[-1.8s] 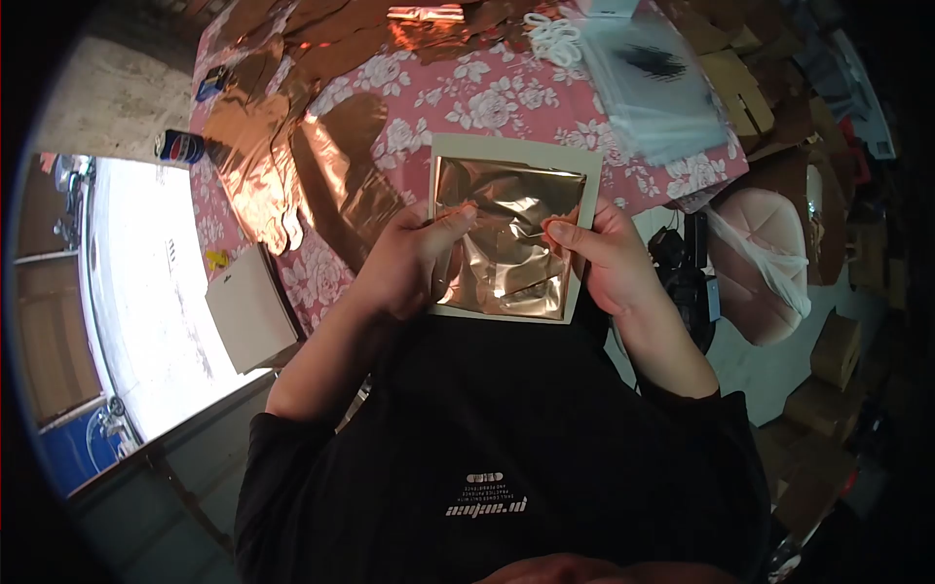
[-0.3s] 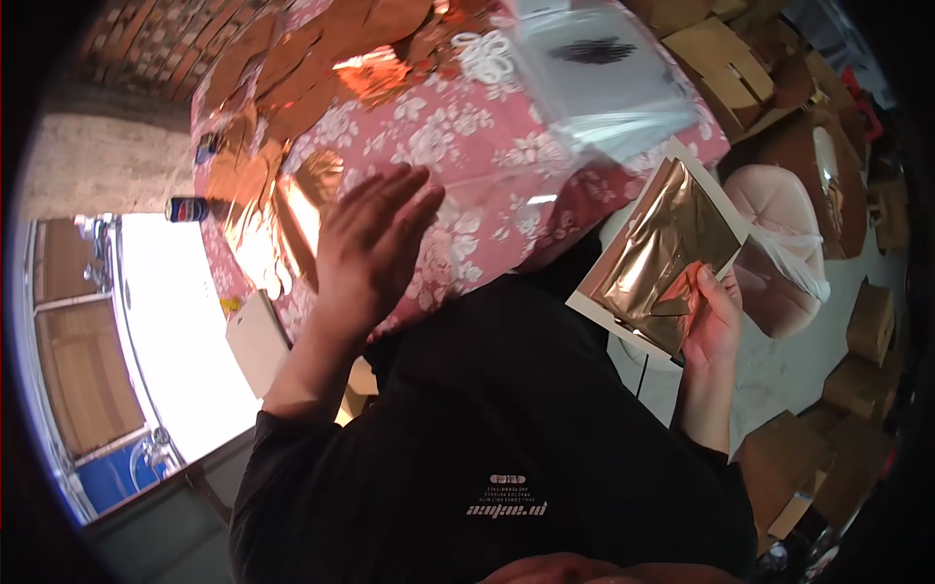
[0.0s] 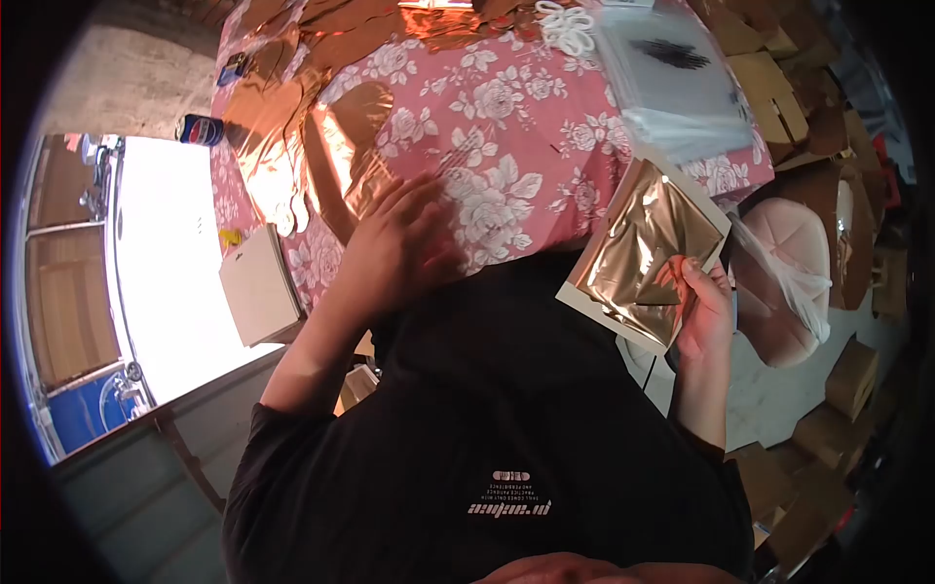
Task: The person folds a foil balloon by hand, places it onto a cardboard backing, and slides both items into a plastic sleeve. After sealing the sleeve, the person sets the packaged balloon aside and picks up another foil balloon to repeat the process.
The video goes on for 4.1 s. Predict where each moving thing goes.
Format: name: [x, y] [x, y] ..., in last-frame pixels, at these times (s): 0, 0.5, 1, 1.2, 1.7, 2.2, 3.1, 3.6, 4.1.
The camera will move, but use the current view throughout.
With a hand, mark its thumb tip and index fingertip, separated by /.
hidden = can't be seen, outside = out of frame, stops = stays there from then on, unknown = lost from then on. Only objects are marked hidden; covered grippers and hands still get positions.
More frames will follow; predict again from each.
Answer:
folded copper foil balloon with cardboard backing: [644, 251] [605, 274] [586, 274] [588, 267] [582, 264] [571, 261] [572, 232] [572, 230] [579, 223]
left hand: [446, 245]/[454, 203] [491, 222]/[488, 185] [498, 218]/[491, 191] [496, 212]/[493, 190] [495, 216]/[494, 200] [493, 204]/[486, 196] [485, 237]/[494, 213] [486, 244]/[491, 218] [492, 233]/[497, 211]
right hand: [689, 262]/[689, 250] [649, 277]/[651, 258] [625, 273]/[625, 247] [627, 268]/[628, 242] [622, 263]/[620, 240] [612, 252]/[607, 236] [613, 232]/[612, 215] [608, 233]/[613, 226] [607, 231]/[613, 226]

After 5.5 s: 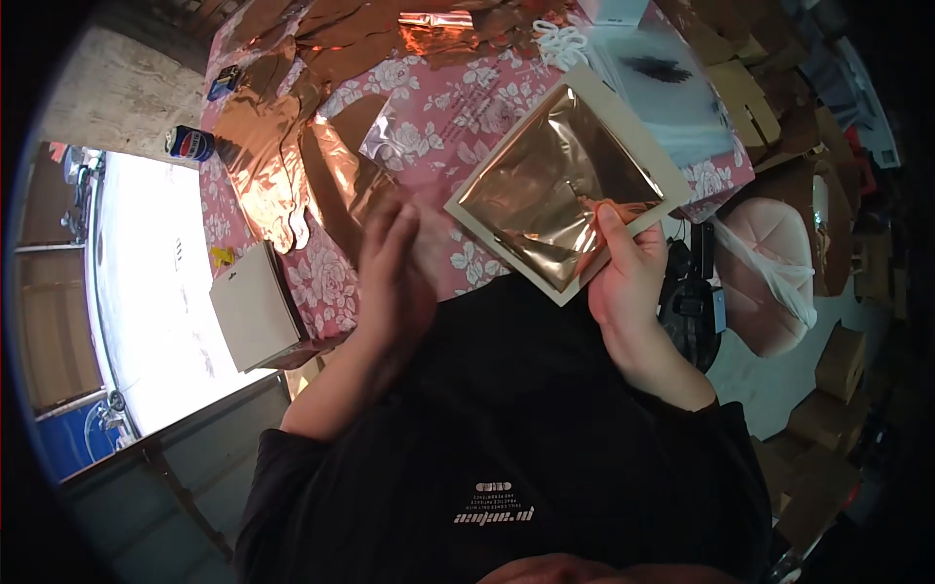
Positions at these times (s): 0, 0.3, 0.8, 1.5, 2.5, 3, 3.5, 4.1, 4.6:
folded copper foil balloon with cardboard backing: [564, 185] [518, 192] [537, 198] [518, 243] [558, 177] [507, 180] [505, 180] [492, 183] [487, 186]
clear plastic sleeve with printed text: [460, 131] [415, 147] [427, 146] [403, 233] [482, 126] [434, 142] [441, 143] [447, 146] [455, 153]
left hand: [414, 211]/[408, 185] [450, 202]/[466, 176] [332, 221]/[347, 185] [483, 137]/[490, 132] [395, 189]/[370, 161] [443, 197]/[458, 182] [456, 201]/[472, 179] [454, 208]/[468, 188] [454, 213]/[462, 198]
right hand: [607, 210]/[607, 206] [564, 219]/[565, 211] [584, 218]/[584, 211] [559, 236]/[566, 228] [598, 205]/[600, 205] [559, 209]/[556, 197] [532, 234]/[542, 218] [528, 240]/[533, 210] [535, 238]/[541, 220]

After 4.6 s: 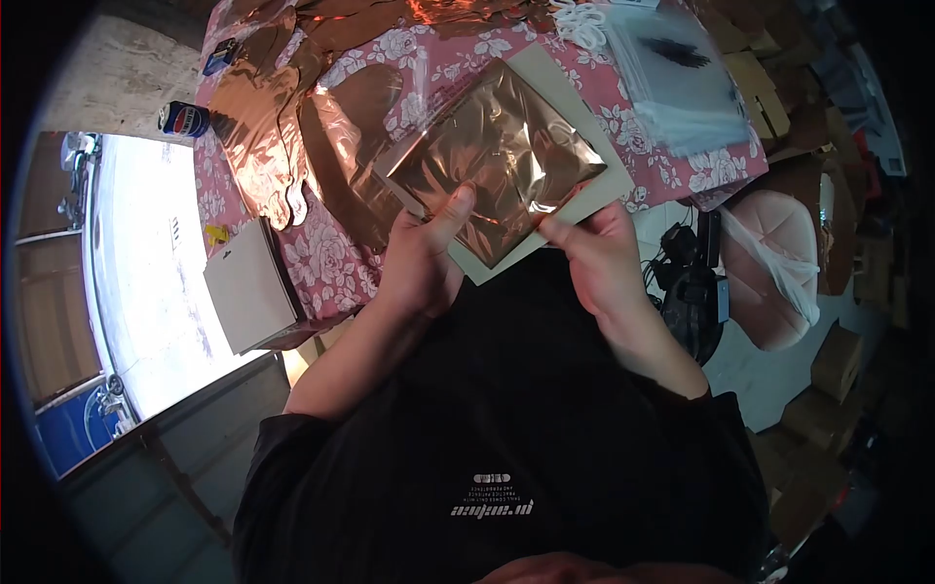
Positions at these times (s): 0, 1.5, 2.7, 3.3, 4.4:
folded copper foil balloon with cardboard backing: [501, 161] [505, 165] [497, 203] [501, 230] [484, 220]
clear plastic sleeve with printed text: [467, 124] [470, 120] [484, 167] [493, 187] [479, 185]
left hand: [465, 188]/[473, 173] [454, 187]/[468, 173] [446, 222]/[448, 217] [455, 252]/[462, 235] [437, 242]/[443, 231]
right hand: [551, 218]/[557, 199] [515, 239]/[526, 215] [616, 200]/[597, 152] [593, 207]/[587, 204] [575, 249]/[569, 213]

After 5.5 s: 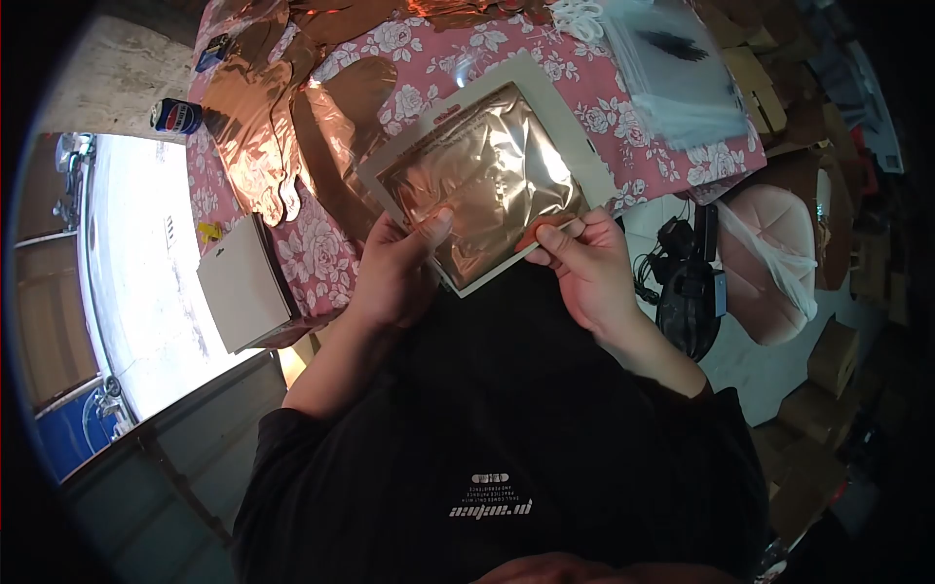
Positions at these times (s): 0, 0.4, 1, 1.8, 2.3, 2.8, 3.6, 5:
folded copper foil balloon with cardboard backing: [486, 177] [472, 159] [469, 146] [457, 136] [452, 139] [459, 147] [464, 223] [464, 223]
clear plastic sleeve with printed text: [475, 155] [468, 144] [465, 141] [457, 136] [452, 139] [459, 147] [467, 220] [467, 220]
left hand: [444, 216]/[449, 184] [441, 205]/[449, 171] [446, 211]/[454, 177] [452, 210]/[458, 178] [452, 215]/[458, 185] [414, 213]/[434, 178] [390, 186]/[401, 178] [364, 183]/[367, 189]
right hand: [546, 229]/[551, 211] [534, 214]/[539, 199] [526, 203]/[530, 183] [495, 205]/[515, 162] [511, 200]/[516, 176] [527, 195]/[531, 170] [548, 224]/[535, 209] [550, 200]/[545, 204]

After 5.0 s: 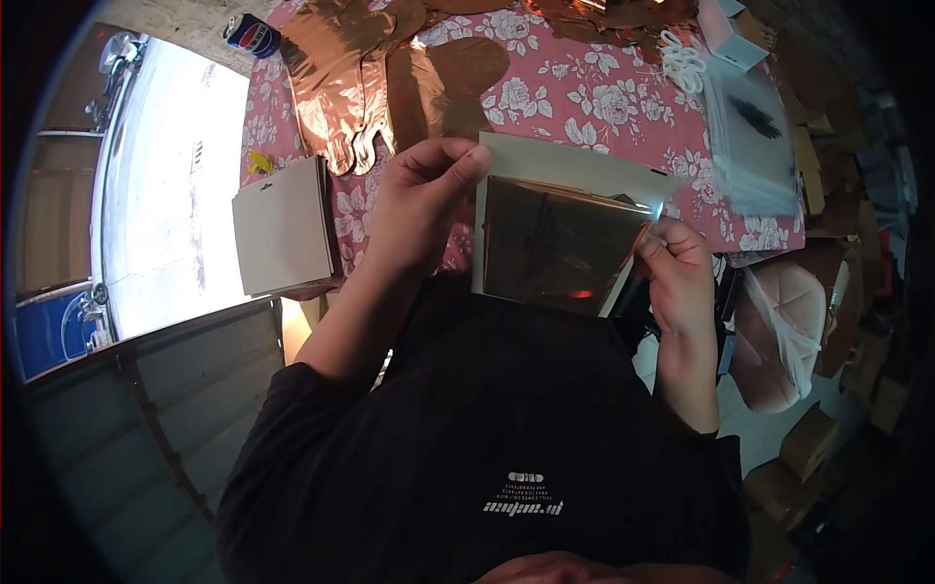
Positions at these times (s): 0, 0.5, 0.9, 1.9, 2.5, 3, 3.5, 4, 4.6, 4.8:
folded copper foil balloon with cardboard backing: [564, 231] [558, 236] [553, 227] [560, 219] [553, 215] [547, 199] [607, 182] [659, 269] [688, 281] [668, 283]
clear plastic sleeve with printed text: [567, 229] [561, 233] [557, 225] [564, 219] [554, 214] [545, 196] [591, 181] [632, 256] [662, 266] [646, 269]
left hand: [480, 162]/[479, 168] [482, 159]/[476, 157] [473, 151]/[471, 152] [488, 170]/[502, 162] [522, 194]/[516, 166] [521, 190]/[505, 155] [537, 190]/[503, 129] [702, 220]/[745, 209] [722, 219]/[755, 218] [721, 190]/[751, 190]
right hand: [640, 233]/[633, 234] [635, 242]/[628, 242] [626, 240]/[618, 242] [626, 237]/[623, 233] [624, 228]/[623, 215] [634, 212]/[638, 189] [684, 224]/[690, 196] [701, 276]/[736, 217] [704, 266]/[733, 220] [706, 259]/[727, 211]

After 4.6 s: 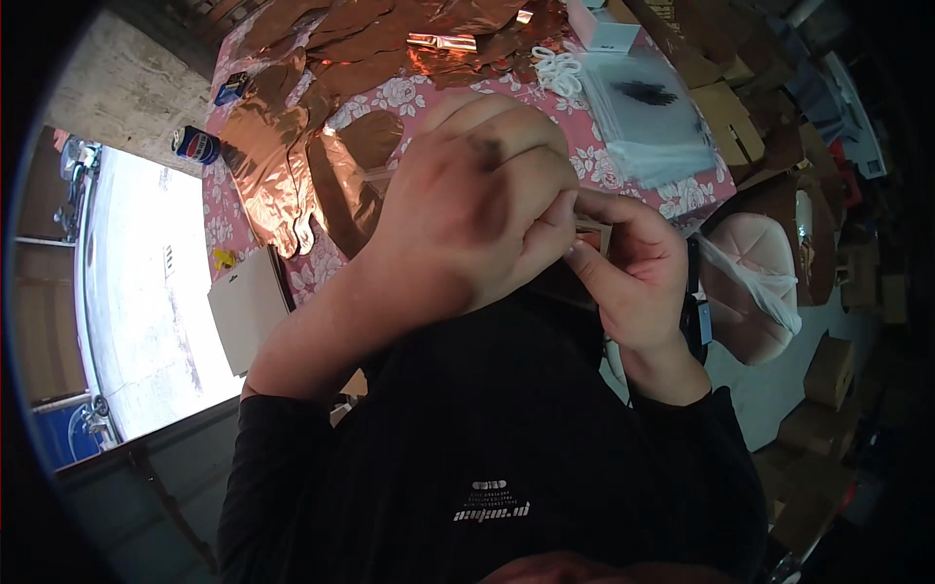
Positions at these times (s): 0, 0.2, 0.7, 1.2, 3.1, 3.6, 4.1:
folded copper foil balloon with cardboard backing: [573, 263] [557, 270] [565, 271] [554, 272] [479, 232] stops
clear plastic sleeve with printed text: [573, 260] [559, 267] [564, 270] [552, 272] [482, 232] stops
left hand: [552, 197]/[566, 184] [547, 174]/[561, 162] [547, 203]/[557, 165] [574, 181]/[585, 167] [332, 423]/[334, 426] [345, 426]/[344, 423] [371, 355]/[368, 343]
right hand: [565, 244]/[572, 194] [566, 237]/[568, 189] [586, 221]/[587, 175] [579, 229]/[584, 181] [646, 90]/[655, 84] [604, 1]/outside outside

